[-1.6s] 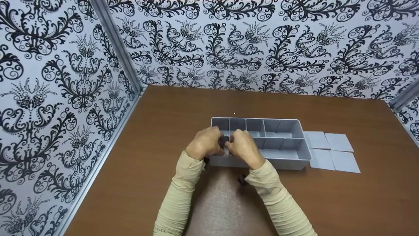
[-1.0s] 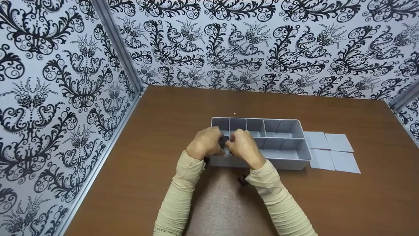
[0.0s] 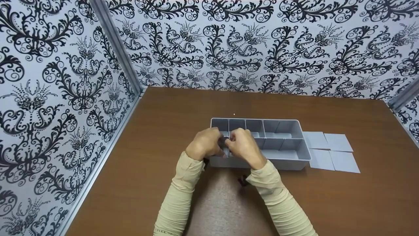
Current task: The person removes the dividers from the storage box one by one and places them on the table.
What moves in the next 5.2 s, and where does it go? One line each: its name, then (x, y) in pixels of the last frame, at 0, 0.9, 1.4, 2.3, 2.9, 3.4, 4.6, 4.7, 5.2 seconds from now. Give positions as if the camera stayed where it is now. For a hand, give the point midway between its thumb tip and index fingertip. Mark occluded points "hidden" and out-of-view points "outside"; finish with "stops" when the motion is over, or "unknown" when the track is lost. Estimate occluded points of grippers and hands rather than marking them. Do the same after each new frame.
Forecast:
gray square plastic divider: (228, 146) (229, 144) (229, 143) (230, 141) (230, 138) (234, 135) (321, 145) (328, 149) (326, 165)
right hand: (231, 146) (231, 142) (230, 140) (231, 139) (234, 135) (240, 132) (331, 143) (337, 146) (334, 161)

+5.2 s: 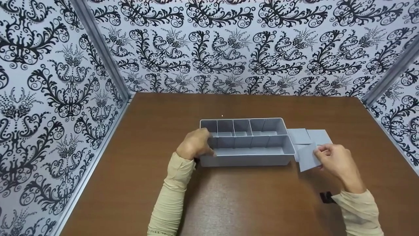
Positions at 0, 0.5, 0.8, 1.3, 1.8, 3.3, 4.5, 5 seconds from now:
gray square plastic divider: (309, 157) (308, 167) (310, 170) stops
right hand: (316, 153) (317, 165) (320, 170) (324, 174) (322, 174) (321, 166) (266, 134) (255, 131)

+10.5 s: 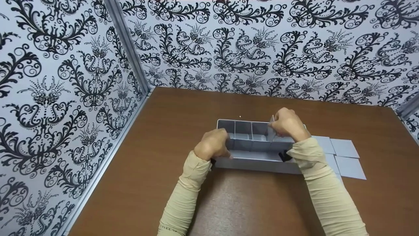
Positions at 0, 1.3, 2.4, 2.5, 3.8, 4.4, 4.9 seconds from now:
gray square plastic divider: (272, 128) (273, 126) (274, 126) (273, 126) (288, 119) (321, 132) (347, 152)
right hand: (274, 129) (275, 126) (276, 125) (275, 124) (292, 114) (329, 128) (353, 148)

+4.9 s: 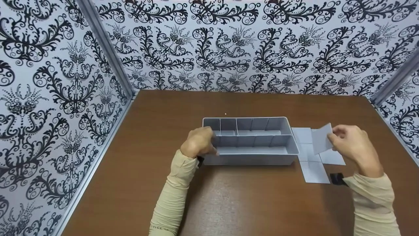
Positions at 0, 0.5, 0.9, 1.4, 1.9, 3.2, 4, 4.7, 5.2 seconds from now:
gray square plastic divider: (322, 139) (339, 157) (343, 164) (343, 171) (342, 174) (336, 176) stops
right hand: (330, 135) (346, 155) (351, 165) (352, 173) (354, 178) unknown

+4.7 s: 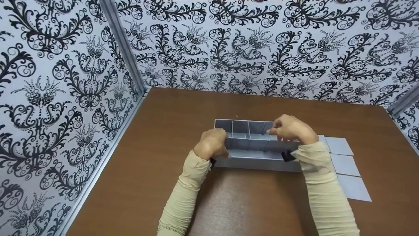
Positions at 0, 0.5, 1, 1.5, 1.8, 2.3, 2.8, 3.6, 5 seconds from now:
right hand: (272, 137) (260, 132) (250, 132) (252, 135) (252, 136) (253, 135) (252, 134) (252, 133) (252, 126)

